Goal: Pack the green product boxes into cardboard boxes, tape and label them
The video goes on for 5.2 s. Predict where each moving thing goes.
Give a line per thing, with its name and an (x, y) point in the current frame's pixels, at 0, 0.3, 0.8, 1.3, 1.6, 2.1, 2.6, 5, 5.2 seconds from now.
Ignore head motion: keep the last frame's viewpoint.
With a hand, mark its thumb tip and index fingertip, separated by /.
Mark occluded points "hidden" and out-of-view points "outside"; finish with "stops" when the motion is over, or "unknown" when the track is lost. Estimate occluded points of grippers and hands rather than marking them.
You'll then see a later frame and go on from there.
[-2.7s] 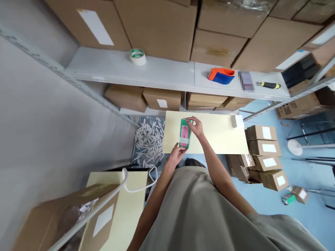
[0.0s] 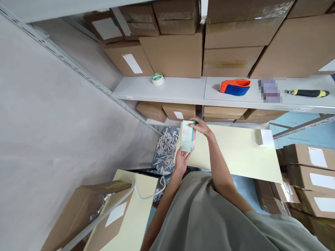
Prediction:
green product box with pink item: (188, 136) (189, 136) (186, 135) (190, 135) (191, 134) (186, 149) (189, 141) (188, 130) (189, 131)
left hand: (181, 146)/(183, 146) (181, 147)/(183, 149) (185, 150)/(180, 149) (189, 149)/(186, 149) (189, 148)/(186, 148) unknown
right hand: (188, 125)/(189, 123) (191, 125)/(190, 123) (187, 126)/(187, 123) (187, 125)/(190, 122) (189, 125)/(193, 122) (189, 162)/(186, 159) (189, 150)/(189, 145) (179, 139)/(180, 131) (165, 154)/(164, 144)

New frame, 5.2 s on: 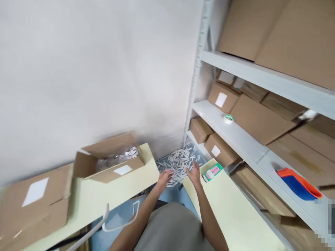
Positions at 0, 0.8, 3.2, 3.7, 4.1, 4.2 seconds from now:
cardboard box with white label: (35, 204) outside (269, 219) (259, 209) hidden hidden
left hand: (173, 169)/(171, 171) (28, 242)/(24, 246) (215, 180)/(215, 176) unknown
right hand: (186, 168)/(191, 161) (64, 224)/(77, 219) (252, 250)/outside (245, 240)/(246, 234) unknown

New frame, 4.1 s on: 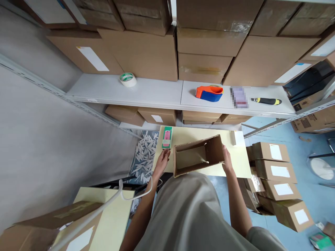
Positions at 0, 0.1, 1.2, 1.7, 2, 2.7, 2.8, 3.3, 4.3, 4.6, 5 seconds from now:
cardboard box with white label: hidden hidden (200, 150) (198, 149) (197, 150) (200, 153) (203, 149) (212, 139) (208, 140) (207, 144) (207, 146)
left hand: (170, 151)/(170, 149) (169, 153)/(170, 151) (176, 145)/(176, 141) (180, 147)/(178, 140) (184, 148)/(180, 144) (177, 148)/(181, 149) (174, 147)/(181, 146) (194, 139)/(187, 136) (193, 137)/(190, 133) (190, 139)/(189, 136) (199, 114)/(200, 110)

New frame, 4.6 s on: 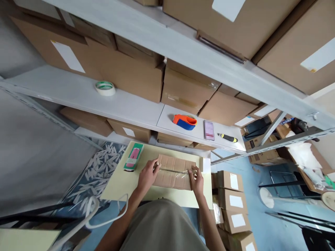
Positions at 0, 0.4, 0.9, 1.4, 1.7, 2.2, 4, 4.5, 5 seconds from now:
orange and blue tape dispenser: (185, 122) (185, 122) (184, 125) (180, 162) (178, 169) (174, 181) (176, 173) (177, 174) (181, 175)
left hand: (159, 165)/(159, 160) (172, 142)/(174, 137) (174, 147)/(175, 143) (172, 175)/(172, 173) (170, 175)/(170, 172) (166, 173)/(165, 175) (154, 167)/(153, 172) (164, 160)/(166, 157) (165, 160)/(165, 158)
right hand: (191, 171)/(192, 169) (189, 134)/(191, 128) (183, 132)/(186, 128) (175, 171)/(176, 165) (174, 178)/(176, 173) (176, 190)/(179, 184) (171, 174)/(182, 177) (171, 176)/(183, 177) (176, 178)/(185, 179)

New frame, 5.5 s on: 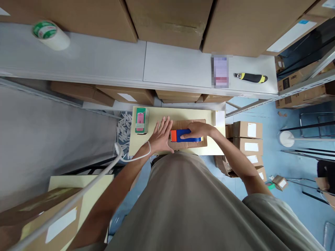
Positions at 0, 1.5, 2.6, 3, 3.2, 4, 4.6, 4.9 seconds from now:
cardboard box with white label: (183, 135) (187, 131) (188, 129) (187, 130) (188, 130) (188, 133) (181, 137) (181, 137)
orange and blue tape dispenser: (186, 135) (231, 130) (231, 127) (222, 126) (216, 128) (216, 125) (180, 64) (181, 68)
left hand: (175, 153)/(172, 121) (169, 146)/(176, 124) (171, 145)/(177, 124) (172, 145)/(177, 124) (173, 146)/(178, 125) (179, 149)/(179, 123) (193, 99)/(187, 75) (173, 113)/(164, 101)
right hand: (178, 141)/(193, 138) (227, 133)/(231, 132) (232, 129)/(233, 127) (221, 129)/(225, 127) (216, 131)/(219, 127) (217, 129)/(222, 130) (186, 74)/(186, 64) (192, 82)/(193, 66)

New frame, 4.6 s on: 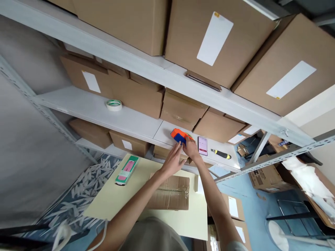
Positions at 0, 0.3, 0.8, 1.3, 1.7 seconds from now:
cardboard box with white label: (169, 192) (169, 192) (170, 189) (170, 190) (168, 177)
left hand: (185, 159)/(184, 144) (167, 167)/(164, 156) (162, 192)/(152, 182) (151, 187)/(152, 184) (141, 200)/(144, 196)
right hand: (184, 143)/(184, 138) (186, 148)/(189, 140) (178, 190)/(192, 188) (190, 191)/(187, 190) (184, 206)/(183, 203)

